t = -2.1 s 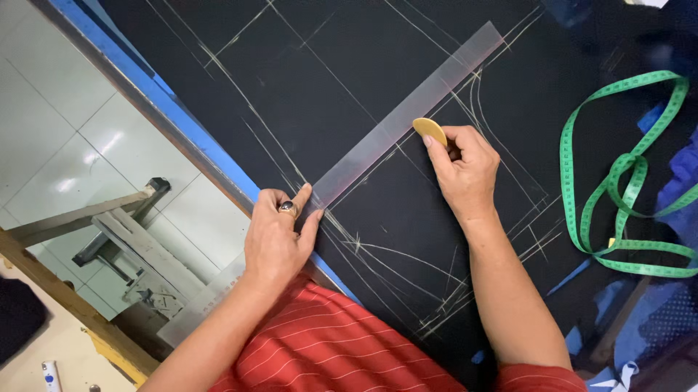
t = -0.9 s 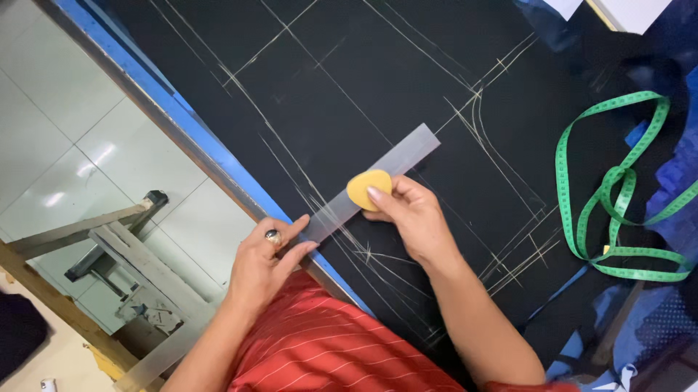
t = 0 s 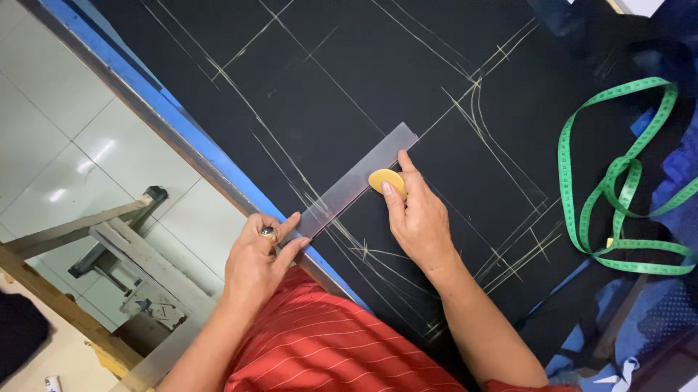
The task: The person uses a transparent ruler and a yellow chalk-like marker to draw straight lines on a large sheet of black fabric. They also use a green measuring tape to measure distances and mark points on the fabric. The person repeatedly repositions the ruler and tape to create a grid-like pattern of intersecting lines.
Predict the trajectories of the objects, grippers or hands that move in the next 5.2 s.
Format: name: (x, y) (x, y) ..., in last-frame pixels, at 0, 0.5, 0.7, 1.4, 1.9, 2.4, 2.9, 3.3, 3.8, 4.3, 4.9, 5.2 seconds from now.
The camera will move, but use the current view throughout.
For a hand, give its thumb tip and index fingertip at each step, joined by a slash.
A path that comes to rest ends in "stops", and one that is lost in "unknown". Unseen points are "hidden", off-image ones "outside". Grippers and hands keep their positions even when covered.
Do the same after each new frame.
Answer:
transparent ruler: (284, 242) (286, 241) (285, 242) (163, 139) (169, 115) (175, 121) (171, 116) (151, 98) (139, 94) outside outside outside
yellow tailor's chalk: (387, 184) (380, 195) (379, 195) (259, 76) (249, 64) (267, 29) outside outside (271, 23) outside outside outside
left hand: (307, 243)/(299, 217) (305, 244)/(297, 219) (304, 244)/(298, 219) (189, 135)/(177, 105) (177, 116)/(167, 121) (180, 125)/(182, 105) (180, 122)/(179, 99) (159, 105)/(154, 81) (150, 103)/(146, 71) outside outside outside
right hand: (388, 183)/(393, 180) (379, 196)/(384, 193) (378, 197)/(383, 194) (256, 76)/(268, 72) (247, 65)/(260, 71) (268, 31)/(276, 29) outside outside (267, 25)/(276, 39) outside outside outside

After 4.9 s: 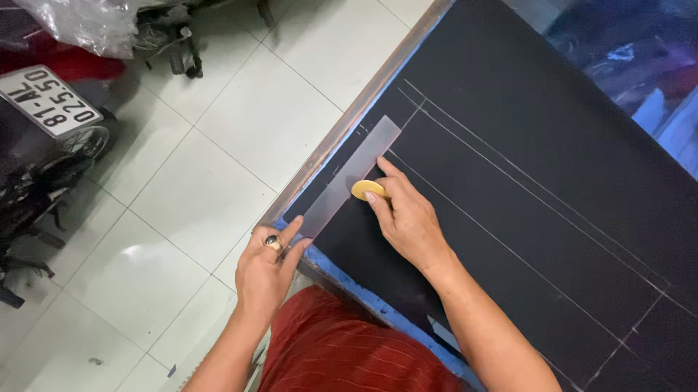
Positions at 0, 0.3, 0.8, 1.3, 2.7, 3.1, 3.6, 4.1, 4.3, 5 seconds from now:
transparent ruler: (294, 240) (293, 240) (290, 239) (282, 238) (453, 349) (455, 350) (466, 364) (463, 355) (462, 352) (425, 258)
yellow tailor's chalk: (370, 192) (369, 191) (419, 131) (398, 124) (577, 300) (578, 321) (596, 340) (597, 332) (592, 319) (629, 338)
left hand: (306, 245)/(298, 220) (304, 247)/(295, 223) (301, 246)/(294, 220) (295, 240)/(286, 219) (431, 372)/(432, 337) (446, 360)/(442, 325) (465, 374)/(451, 341) (461, 367)/(448, 334) (459, 362)/(449, 332) (408, 284)/(397, 272)
right hand: (369, 194)/(373, 191) (367, 195)/(371, 193) (418, 136)/(422, 139) (399, 132)/(412, 138) (573, 298)/(561, 293) (575, 321)/(564, 304) (590, 337)/(581, 328) (592, 331)/(585, 318) (586, 318)/(578, 307) (633, 334)/(635, 322)

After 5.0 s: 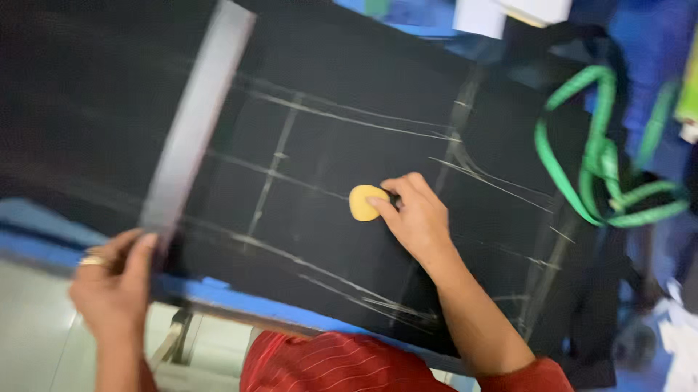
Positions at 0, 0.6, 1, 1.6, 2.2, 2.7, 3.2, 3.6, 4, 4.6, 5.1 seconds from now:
transparent ruler: (164, 207) (97, 140) (110, 155) stops
green measuring tape: (602, 158) (607, 134) (305, 212) (180, 316) (256, 216) (252, 204) (250, 171) (248, 171) (248, 174) (242, 194) (230, 230)
left hand: (147, 239)/(137, 233) (127, 143)/(101, 125) (247, 244)/(258, 226) (137, 367)/(128, 336) (274, 239)/(274, 218) (233, 252)/(234, 252) (244, 223)/(247, 229) (241, 224)/(244, 232) (240, 226)/(242, 232) (239, 268)/(243, 257) (241, 267)/(246, 253)
right hand: (378, 198)/(385, 188) (557, 118)/(556, 122) (390, 204)/(374, 189) (314, 295)/(315, 285) (259, 229)/(263, 238) (305, 161)/(305, 156) (285, 130)/(292, 108) (282, 136)/(284, 115) (285, 135)/(285, 117) (264, 171)/(284, 121) (247, 238)/(239, 224)

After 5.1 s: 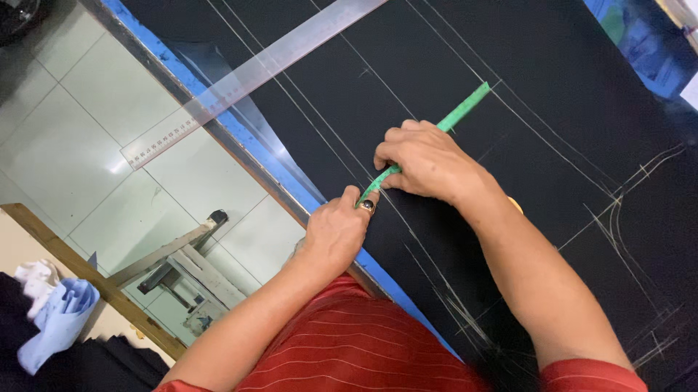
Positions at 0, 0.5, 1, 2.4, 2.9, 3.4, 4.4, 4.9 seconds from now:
green measuring tape: (390, 172) (389, 177) (395, 167) (434, 130) (436, 129) (437, 130) (436, 128) (432, 132)
left hand: (366, 208)/(372, 198) (367, 205)/(368, 203) (372, 204)/(382, 190) (370, 186)/(361, 189) (369, 185)/(360, 189) (371, 186)/(362, 191) (371, 185)/(361, 187) (367, 193)/(359, 192)
right hand: (385, 186)/(386, 170) (387, 187)/(392, 183) (407, 169)/(409, 162) (507, 77)/(504, 77) (510, 76)/(506, 79) (512, 76)/(507, 79) (510, 75)/(507, 76) (499, 78)/(503, 72)

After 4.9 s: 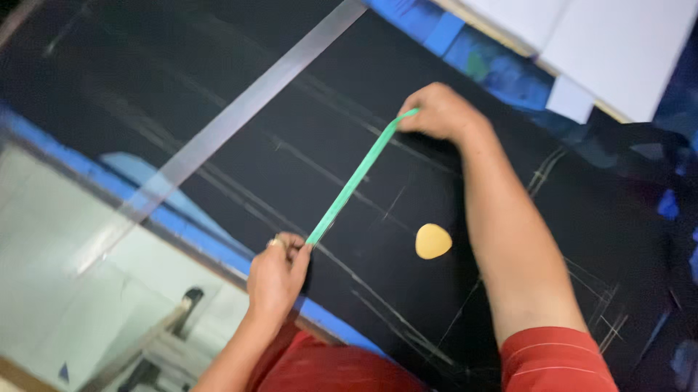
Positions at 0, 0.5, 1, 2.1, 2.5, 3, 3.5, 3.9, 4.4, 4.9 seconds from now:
green measuring tape: (353, 182) (359, 181) (355, 184) (358, 181) (357, 183) (359, 182) (358, 181) (357, 180) (373, 160) (401, 116)
left hand: (306, 249)/(301, 249) (309, 249)/(305, 251) (308, 250)/(304, 250) (306, 255)/(306, 251) (305, 257)/(310, 253) (309, 253)/(301, 251) (307, 254)/(302, 253) (305, 249)/(298, 274) (350, 215)/(342, 224) (387, 152)/(393, 141)
right hand: (397, 125)/(401, 119) (408, 123)/(410, 121) (405, 124)/(407, 122) (407, 123)/(411, 122) (406, 125)/(409, 122) (408, 120)/(412, 119) (407, 121)/(412, 119) (409, 121)/(412, 118) (409, 120)/(410, 118) (415, 124)/(418, 87)

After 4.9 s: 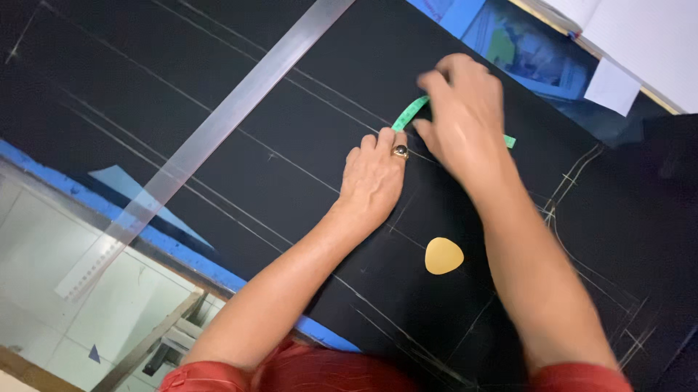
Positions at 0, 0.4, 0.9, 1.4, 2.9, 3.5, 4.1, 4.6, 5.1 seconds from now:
yellow tailor's chalk: (443, 256) (447, 258) (419, 122) (473, 225) (473, 233) stops
green measuring tape: (407, 114) (414, 107) (414, 104) (426, 97) (365, 176) (351, 197) stops
left hand: (391, 155)/(398, 141) (396, 150)/(401, 132) (397, 149)/(401, 131) (424, 119)/(400, 110) (331, 221)/(332, 214) (307, 259)/(303, 254) (307, 266)/(303, 263) (305, 265)/(304, 268) (311, 260)/(309, 263)
right hand: (423, 123)/(426, 81) (437, 272)/(457, 246) (417, 126)/(417, 121) (482, 231)/(480, 221) (389, 155)/(401, 134) (377, 172)/(401, 132) (378, 172)/(403, 131) (405, 153)/(407, 129) (377, 209)/(370, 191)

